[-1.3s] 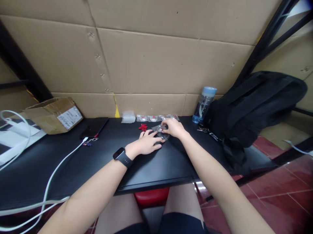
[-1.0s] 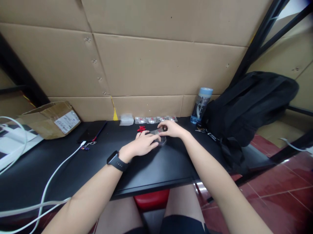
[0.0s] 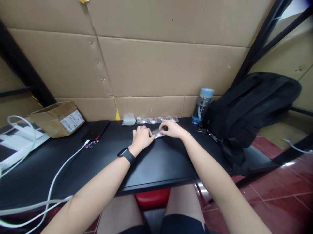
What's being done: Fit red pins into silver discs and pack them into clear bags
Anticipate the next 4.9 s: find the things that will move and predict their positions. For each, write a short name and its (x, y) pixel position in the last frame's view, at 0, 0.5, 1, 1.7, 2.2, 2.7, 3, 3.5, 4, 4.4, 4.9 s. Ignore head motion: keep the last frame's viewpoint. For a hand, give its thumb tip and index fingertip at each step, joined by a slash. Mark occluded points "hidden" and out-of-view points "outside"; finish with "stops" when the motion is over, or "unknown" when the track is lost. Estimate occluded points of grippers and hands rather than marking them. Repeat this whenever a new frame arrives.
clear plastic bag: (157, 134) (156, 132) (156, 131) (154, 122) (164, 117) (171, 117) stops
silver disc pair with red pins: (158, 134) (158, 132) (157, 131) (155, 123) hidden hidden hidden hidden hidden hidden hidden
silver disc: hidden hidden hidden hidden hidden hidden (171, 127) (170, 129) (167, 124) (152, 125) (152, 126)
left hand: (153, 136)/(151, 137) (154, 137)/(155, 128) (151, 133)/(151, 125) (148, 125)/(147, 119) (136, 129)/(138, 128) (143, 138)/(144, 137) (137, 137)/(140, 138) (143, 131)/(149, 129) (150, 129)/(151, 130) (150, 128)/(150, 122) (149, 128)/(150, 126)
right hand: (162, 133)/(160, 131) (161, 132)/(158, 128) (160, 134)/(158, 125) (159, 124)/(159, 117) (164, 119)/(162, 114) (165, 125)/(164, 123) (171, 130)/(169, 128) (170, 130)/(168, 128) (165, 127)/(165, 122) (153, 131)/(155, 120) (152, 132)/(154, 121)

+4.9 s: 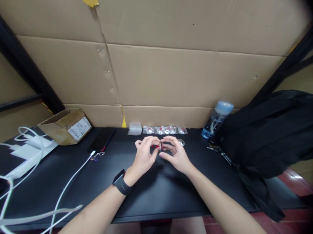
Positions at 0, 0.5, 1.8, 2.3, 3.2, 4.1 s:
silver disc: (161, 146) (163, 146) (163, 156) stops
silver disc: (181, 142) (181, 142) (180, 142) (180, 140) (161, 146) (162, 147)
red pin: (159, 148) (162, 147) (164, 154) (164, 154) hidden hidden
red pin: hidden hidden (155, 153) (157, 143) (158, 145) (161, 147)
left hand: (157, 147)/(158, 144) (160, 146)/(159, 143) (153, 152)/(152, 152) (154, 144)/(156, 144) (159, 146)/(160, 146) (162, 149)/(162, 149)
right hand: (161, 155)/(164, 140) (164, 147)/(164, 150) (180, 145)/(179, 140) (179, 143)/(178, 139) (160, 152)/(162, 144) (164, 147)/(162, 148)

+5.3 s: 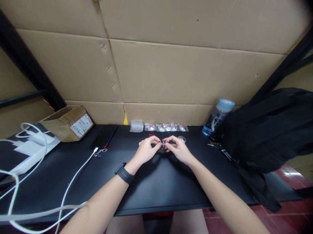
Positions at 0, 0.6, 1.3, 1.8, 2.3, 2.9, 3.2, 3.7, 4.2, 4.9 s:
silver disc: (165, 144) (166, 141) (168, 140) (176, 135) (179, 139) (178, 151) (176, 149) (171, 147) (169, 141) (167, 142)
silver disc: (162, 144) (165, 141) (167, 140) (174, 135) (177, 139) (178, 152) (175, 151) (170, 148) (169, 146) (167, 143)
red pin: (167, 142) (169, 140) (171, 140) (178, 135) (182, 140) (178, 148) (175, 147) hidden hidden hidden
red pin: (159, 142) (162, 140) (164, 140) (171, 134) hidden hidden hidden hidden hidden hidden
clear plastic bag: hidden hidden (136, 130) (159, 135) (169, 145) (168, 145) (167, 145) (166, 144) (167, 145) (169, 149)
left hand: (161, 144)/(161, 144) (158, 140)/(158, 140) (140, 135)/(142, 133) (157, 145)/(164, 140) (166, 158)/(174, 155) (169, 163)/(175, 156) (169, 164)/(176, 156) (169, 165)/(176, 157) (168, 166)/(175, 157) (161, 151)/(165, 147)
right hand: (165, 144)/(166, 143) (165, 148)/(165, 138) (166, 147)/(167, 137) (173, 140)/(175, 131) (177, 145)/(175, 136) (179, 158)/(178, 151) (175, 155)/(175, 150) (173, 150)/(173, 149) (169, 144)/(170, 140) (176, 148)/(173, 145)

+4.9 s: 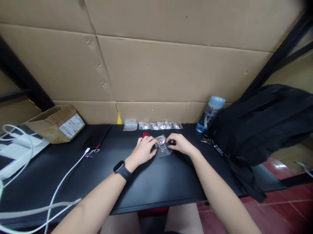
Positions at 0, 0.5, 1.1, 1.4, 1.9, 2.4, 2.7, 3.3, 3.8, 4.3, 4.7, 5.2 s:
clear plastic bag: (162, 147) (162, 142) (162, 144) (161, 143) (159, 141) (159, 139) (160, 139) (173, 124) (172, 125) (173, 125) (176, 125) (176, 125)
silver disc: hidden hidden hidden hidden hidden hidden hidden (175, 137) (175, 137) (175, 137) (174, 136) (170, 133)
left hand: (155, 149)/(158, 145) (156, 145)/(155, 147) (155, 144)/(154, 143) (158, 146)/(159, 140) (155, 143)/(154, 136) (153, 141)/(151, 135) (155, 142)/(153, 136) (144, 138)/(145, 132) (143, 137)/(144, 132) (140, 139)/(143, 139) (141, 141)/(142, 143) (147, 138)/(148, 140)
right hand: (169, 145)/(166, 143) (169, 145)/(169, 146) (163, 149)/(162, 144) (164, 144)/(162, 139) (165, 144)/(164, 135) (162, 142)/(164, 137) (164, 139)/(166, 136) (175, 123)/(178, 121) (170, 125)/(175, 125) (173, 127)/(174, 125) (173, 141)/(172, 135) (168, 137)/(169, 131)

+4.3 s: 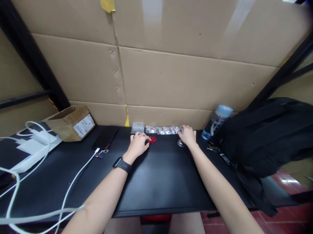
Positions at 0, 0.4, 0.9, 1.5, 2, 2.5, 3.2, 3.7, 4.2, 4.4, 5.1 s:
silver disc: (181, 143) (181, 142) (177, 138) (163, 140) (163, 141) (164, 142) (165, 154) stops
silver disc: hidden hidden hidden hidden hidden (184, 141) (182, 142) (181, 142) (172, 139) (166, 139) (163, 140)
red pin: hidden hidden (157, 142) (160, 141) (160, 142) (163, 142) (165, 153) (165, 153) (165, 153) (165, 153) hidden
red pin: hidden hidden hidden hidden hidden hidden hidden (151, 144) (155, 141) (159, 141) (160, 141)
left hand: (148, 143)/(151, 142) (149, 144)/(150, 146) (155, 142)/(156, 144) (160, 141)/(161, 142) (160, 141)/(162, 143) (161, 141)/(162, 142) (150, 141)/(151, 140) (150, 144)/(151, 143) (155, 141)/(153, 142) (159, 141)/(157, 140) (161, 141)/(162, 142)
right hand: (179, 132)/(180, 130) (180, 146)/(179, 140) (176, 142)/(177, 137) (163, 147)/(165, 138) (162, 149)/(165, 141) (165, 143)/(164, 145) (170, 146)/(170, 147) (180, 145)/(180, 141) (172, 143)/(173, 137) (166, 146)/(166, 137) (162, 147)/(165, 139)

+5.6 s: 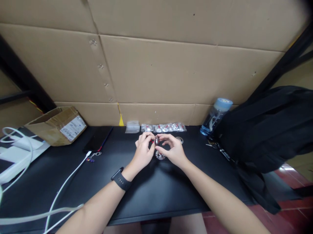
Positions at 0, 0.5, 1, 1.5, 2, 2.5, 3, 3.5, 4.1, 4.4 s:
silver disc: (160, 155) (160, 155) (160, 155) (160, 154) (159, 143) (158, 144) (166, 137) (167, 137) (175, 131) (170, 141)
silver disc: (157, 140) (158, 140) (160, 148) (153, 143) (158, 143) (157, 144) (165, 137) (165, 137) (174, 131) (169, 142)
red pin: hidden hidden hidden (160, 151) (161, 141) (162, 143) (169, 138) (170, 137) (178, 132) (173, 140)
red pin: (159, 139) (155, 141) (159, 148) (151, 140) (155, 142) (155, 143) (161, 138) (162, 137) (171, 132) (166, 144)
clear plastic bag: hidden hidden hidden hidden hidden hidden hidden (132, 129) (166, 153) (165, 148)
left hand: (154, 142)/(157, 141) (156, 141)/(156, 141) (159, 148)/(159, 147) (152, 141)/(153, 143) (157, 143)/(156, 143) (156, 142)/(156, 141) (134, 137)/(137, 135) (133, 134)/(137, 129) (162, 163)/(169, 160) (164, 163)/(168, 155)
right hand: (156, 148)/(159, 139) (161, 141)/(158, 142) (161, 143)/(161, 146) (161, 152)/(160, 152) (159, 143)/(161, 142) (158, 151)/(158, 139) (165, 143)/(165, 133) (166, 142)/(166, 132) (174, 135)/(174, 127) (171, 148)/(168, 138)

